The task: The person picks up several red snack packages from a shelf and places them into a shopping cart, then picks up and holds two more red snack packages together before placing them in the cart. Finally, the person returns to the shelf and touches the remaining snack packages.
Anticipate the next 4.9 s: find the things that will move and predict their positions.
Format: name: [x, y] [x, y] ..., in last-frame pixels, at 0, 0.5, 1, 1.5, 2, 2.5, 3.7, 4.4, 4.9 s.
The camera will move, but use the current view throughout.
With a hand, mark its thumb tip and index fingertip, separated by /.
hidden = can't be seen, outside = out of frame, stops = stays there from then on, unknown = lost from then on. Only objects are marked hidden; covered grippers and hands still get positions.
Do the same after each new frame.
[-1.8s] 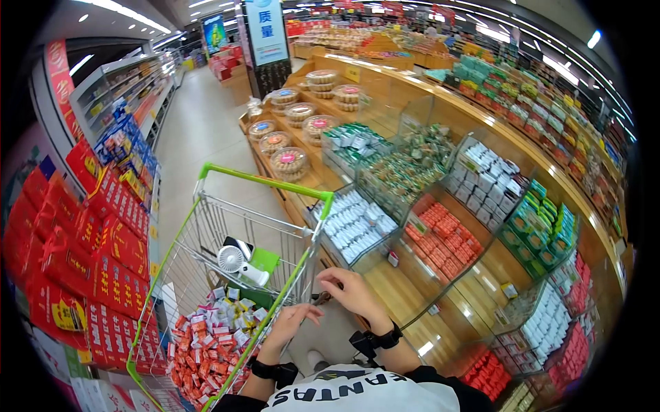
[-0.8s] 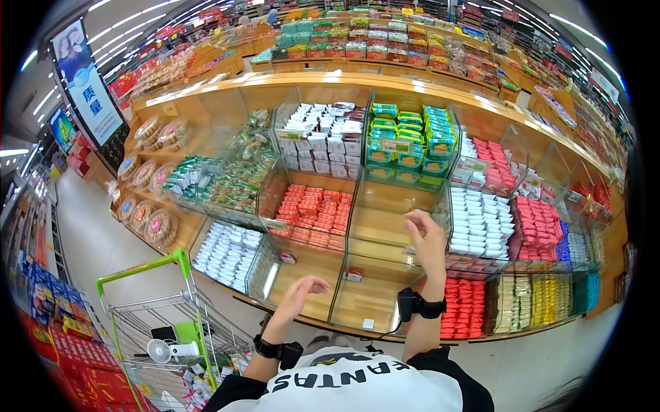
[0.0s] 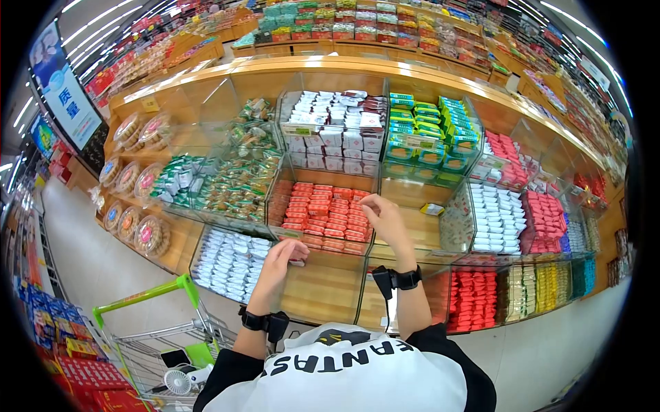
bunch of red snack packages: hidden hidden hidden hidden [324, 206] [324, 205] [323, 205] [324, 208] [336, 193]
left hand: [292, 240]/[304, 249] [318, 196]/[321, 201] [321, 200]/[319, 204] [324, 209]/[322, 211] [320, 218]/[317, 216] [320, 219]/[321, 217] [322, 218]/[323, 216] [322, 221]/[322, 219] [327, 194]/[337, 189]
right hand: [365, 205]/[364, 201] [356, 201]/[355, 199] [346, 191]/[345, 188] [341, 198]/[340, 197] [341, 203]/[340, 202] stops

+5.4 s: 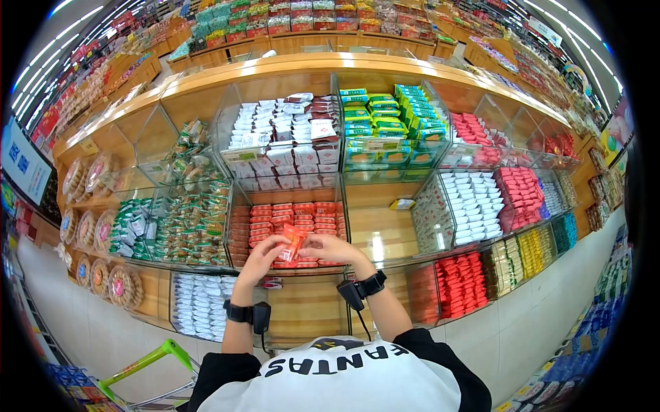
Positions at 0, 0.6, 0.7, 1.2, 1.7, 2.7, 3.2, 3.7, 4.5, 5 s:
bunch of red snack packages: [292, 243] [301, 280] [308, 288] [326, 307] [340, 321] [334, 335] [313, 361] [299, 387] outside outside
left hand: [283, 246]/[288, 241] [293, 285]/[294, 278] [299, 295]/[300, 288] [317, 312]/[307, 306] [333, 328]/[324, 321] [341, 346]/[317, 314] [319, 373]/[289, 353] [295, 396]/[280, 382] outside outside
right hand: [302, 248]/[302, 247] [314, 284]/[317, 276] [322, 290]/[324, 283] [342, 311]/[349, 304] [354, 330]/[361, 317] [348, 349]/[335, 312] [330, 365]/[315, 344] [316, 391]/[296, 373] outside outside

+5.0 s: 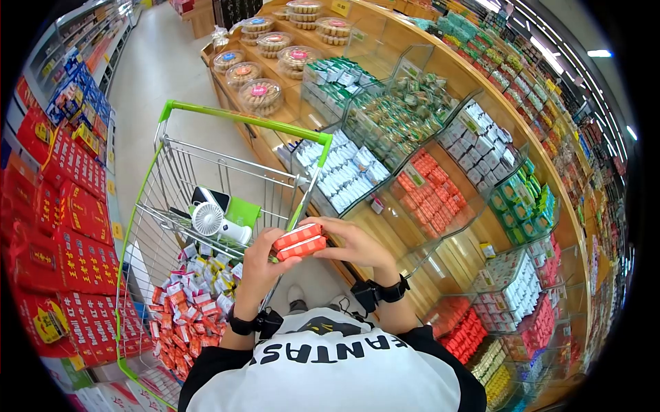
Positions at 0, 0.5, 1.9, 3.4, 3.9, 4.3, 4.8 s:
bunch of red snack packages: [299, 242] [247, 245] [200, 276] [176, 354] hidden hidden hidden
left hand: [299, 257]/[282, 232] [253, 258]/[230, 236] [214, 282]/[185, 282] [185, 368]/[179, 365] [201, 364]/[195, 355] [207, 329]/[205, 320] [209, 280]/[211, 272]
right hand: [318, 253]/[306, 217] [265, 254]/[247, 221] [215, 269]/[186, 259] [173, 351]/[169, 340] [201, 339]/[195, 334] [208, 322]/[204, 317] [219, 274]/[215, 271]

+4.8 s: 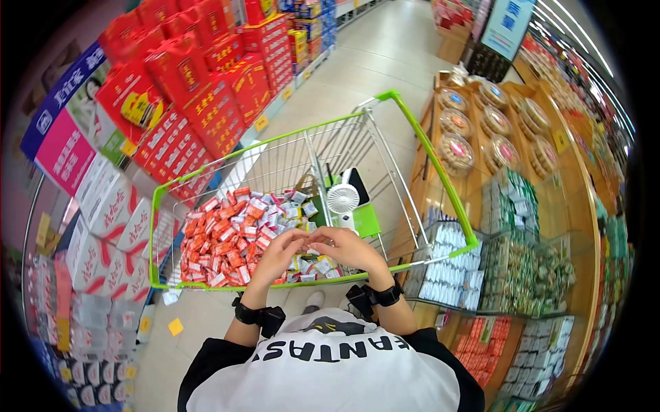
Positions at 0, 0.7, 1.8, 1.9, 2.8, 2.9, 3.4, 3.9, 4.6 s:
left hand: [302, 239]/[309, 236] [390, 249]/[396, 247] [395, 298]/[399, 296] [398, 303]/[403, 301] [428, 384]/[434, 382] [428, 390]/[434, 389] outside [461, 411]/outside [516, 368]/[512, 373]
right hand: [315, 245]/[313, 239] [396, 260]/[396, 254] [399, 304]/[399, 302] [403, 309]/[402, 308] [434, 391]/[434, 384] [437, 401]/[435, 396] outside outside [520, 395]/[521, 394]

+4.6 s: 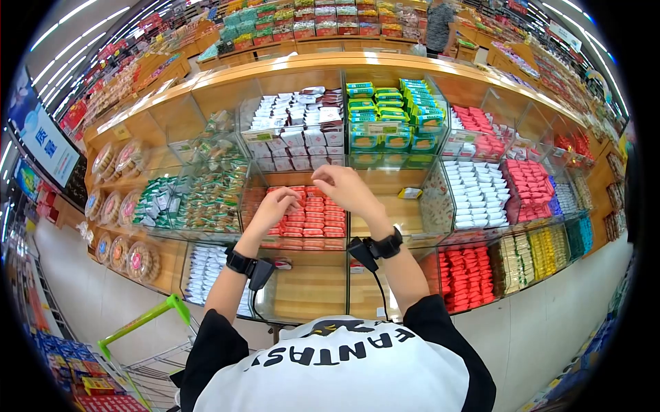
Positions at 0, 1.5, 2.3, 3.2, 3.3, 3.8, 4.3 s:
bunch of red snack packages: hidden [301, 192] [302, 193] [288, 189] [286, 191] [288, 197] [319, 193]
left hand: [291, 194]/[299, 195] [296, 187]/[293, 189] [296, 185]/[298, 195] [277, 187]/[283, 183] [275, 187]/[281, 183] [282, 205]/[285, 189] [291, 225]/[269, 192]
right hand: [319, 179]/[319, 175] [310, 187]/[309, 192] [310, 189]/[309, 195] [294, 206]/[298, 178] [292, 208]/[295, 180] [291, 210]/[294, 186] [322, 205]/[327, 181]

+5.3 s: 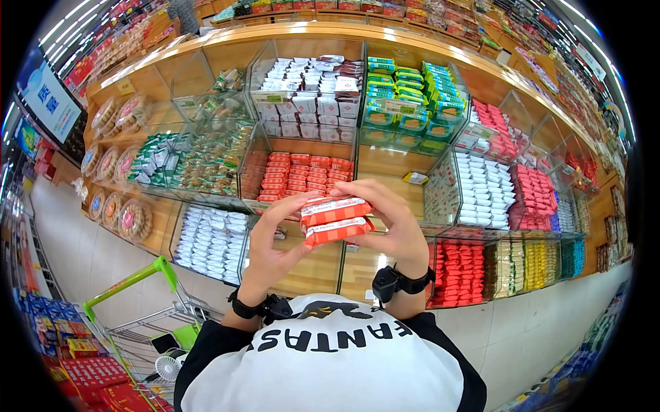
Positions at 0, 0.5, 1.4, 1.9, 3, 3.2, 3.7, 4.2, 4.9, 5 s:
bunch of red snack packages: [336, 219] [334, 215] [330, 213] [331, 201] [332, 196] [332, 197] [328, 203] [324, 222] [336, 279] [331, 293]
left hand: [320, 243]/[301, 198] [317, 233]/[301, 193] [316, 235]/[315, 216] [313, 224]/[315, 205] [311, 221]/[291, 191] [311, 221]/[290, 191] [305, 223]/[284, 197] [304, 243]/[280, 218] [319, 299]/[289, 282] [316, 313]/[287, 300]
right hand: [350, 236]/[339, 185] [348, 230]/[338, 186] [341, 231]/[338, 189] [341, 226]/[339, 190] [337, 225]/[340, 185] [337, 225]/[339, 187] [334, 230]/[333, 194] [332, 248]/[329, 211] [344, 298]/[337, 273] [341, 312]/[335, 288]

